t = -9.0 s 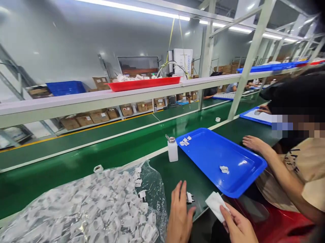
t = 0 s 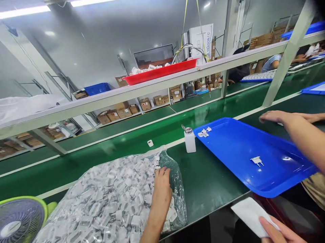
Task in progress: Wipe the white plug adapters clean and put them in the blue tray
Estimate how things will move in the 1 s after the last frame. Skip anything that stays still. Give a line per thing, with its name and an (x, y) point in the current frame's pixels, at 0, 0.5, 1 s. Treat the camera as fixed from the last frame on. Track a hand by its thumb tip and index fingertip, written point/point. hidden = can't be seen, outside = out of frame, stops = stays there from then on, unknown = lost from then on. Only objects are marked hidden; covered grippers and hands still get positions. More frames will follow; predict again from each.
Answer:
white wiping cloth: hidden (227, 211) (245, 206)
white plug adapter: hidden (191, 177) (206, 183)
left hand: (164, 183)/(173, 171) (188, 176)/(191, 178) (203, 189)/(200, 171)

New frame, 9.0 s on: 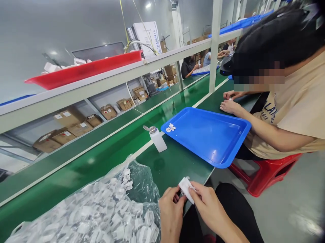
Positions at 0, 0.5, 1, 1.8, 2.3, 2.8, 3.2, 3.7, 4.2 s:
white wiping cloth: (187, 188) (181, 186) (179, 183) (193, 186) (213, 189) (211, 216) (182, 208) (190, 188) (215, 154)
white plug adapter: (181, 193) (180, 194) (179, 193) (192, 196) (205, 177) (198, 201) (197, 202) (186, 186) (196, 140)
left hand: (184, 194)/(185, 191) (185, 193)/(184, 196) (183, 191)/(181, 198) (199, 205)/(189, 190) (205, 209)/(215, 193) outside/(193, 229) outside/(186, 230) (176, 201)/(169, 192) (201, 141)/(196, 133)
right hand: (189, 188)/(187, 198) (189, 188)/(181, 183) (183, 184)/(182, 194) unknown

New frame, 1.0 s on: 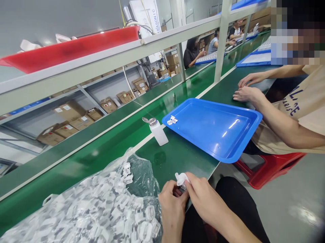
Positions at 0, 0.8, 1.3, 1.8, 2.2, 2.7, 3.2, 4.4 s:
white wiping cloth: (181, 179) (199, 185) (232, 197) (222, 223) (186, 212) (195, 187) (224, 149) (196, 141)
white plug adapter: (180, 187) (195, 192) (212, 174) (203, 200) (201, 200) (188, 181) (200, 133) (204, 130)
white bottle with metal cap: (158, 132) (158, 132) (158, 132) (158, 132) (158, 132) (158, 132) (158, 132) (172, 134)
left hand: (185, 187)/(183, 193) (205, 205)/(193, 188) (221, 224)/(231, 199) outside/(202, 241) outside/(191, 237) (179, 199)/(170, 190) (206, 134)/(201, 125) (162, 144)/(167, 130)

